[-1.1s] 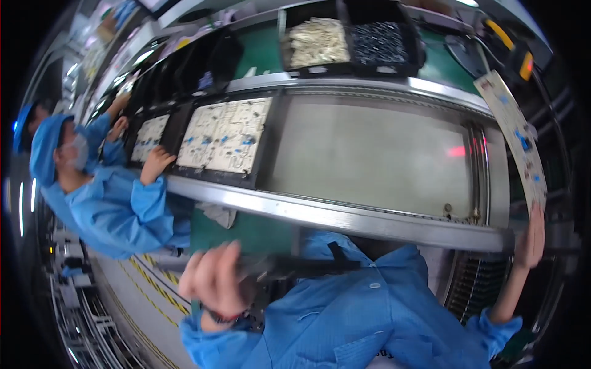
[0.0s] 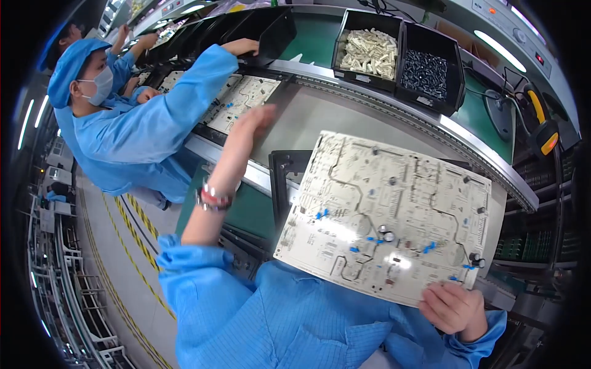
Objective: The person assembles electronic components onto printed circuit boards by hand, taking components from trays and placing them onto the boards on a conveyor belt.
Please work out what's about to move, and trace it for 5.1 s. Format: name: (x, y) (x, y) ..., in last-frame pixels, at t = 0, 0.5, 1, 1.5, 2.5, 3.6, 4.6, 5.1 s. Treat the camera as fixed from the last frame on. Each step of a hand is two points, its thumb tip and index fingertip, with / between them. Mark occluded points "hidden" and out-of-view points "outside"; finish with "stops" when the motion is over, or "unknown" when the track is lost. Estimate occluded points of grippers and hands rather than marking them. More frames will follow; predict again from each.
cream printed circuit board: (388, 217) (377, 220) (375, 228) (367, 219) (419, 189) (419, 178) stops
black board carrier pallet: (369, 217) (368, 215) (370, 214) (367, 216) (416, 194) (417, 182) stops
left hand: (260, 112)/(275, 110) (273, 172)/(274, 160) (299, 179)/(286, 160) (307, 185)/(285, 158) (377, 133)/(374, 123) (394, 174)/(407, 160) (385, 171)/(387, 166) (381, 175)/(385, 173)
right hand: (430, 301)/(426, 303) (419, 301)/(412, 297) (413, 300)/(404, 294) (408, 285)/(400, 269) (475, 208)/(471, 201) (450, 223)/(452, 200) (450, 209)/(450, 204) (451, 212)/(451, 207)

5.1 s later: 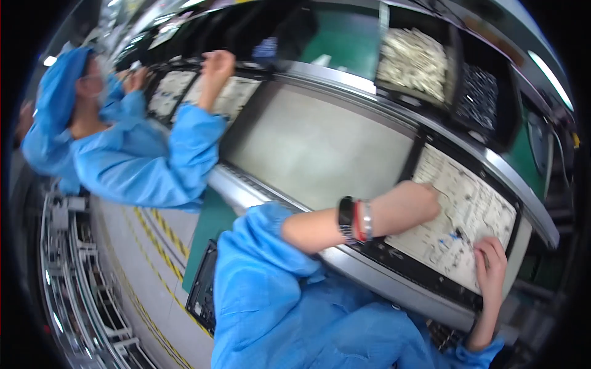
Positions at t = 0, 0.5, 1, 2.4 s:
left hand: (416, 215)/(420, 213) (412, 216)/(420, 206) (410, 214)/(420, 205) (361, 246)/(382, 236)
right hand: (479, 252)/(479, 248) (471, 254)/(473, 249) (470, 252)/(473, 246) (440, 276)/(441, 273)

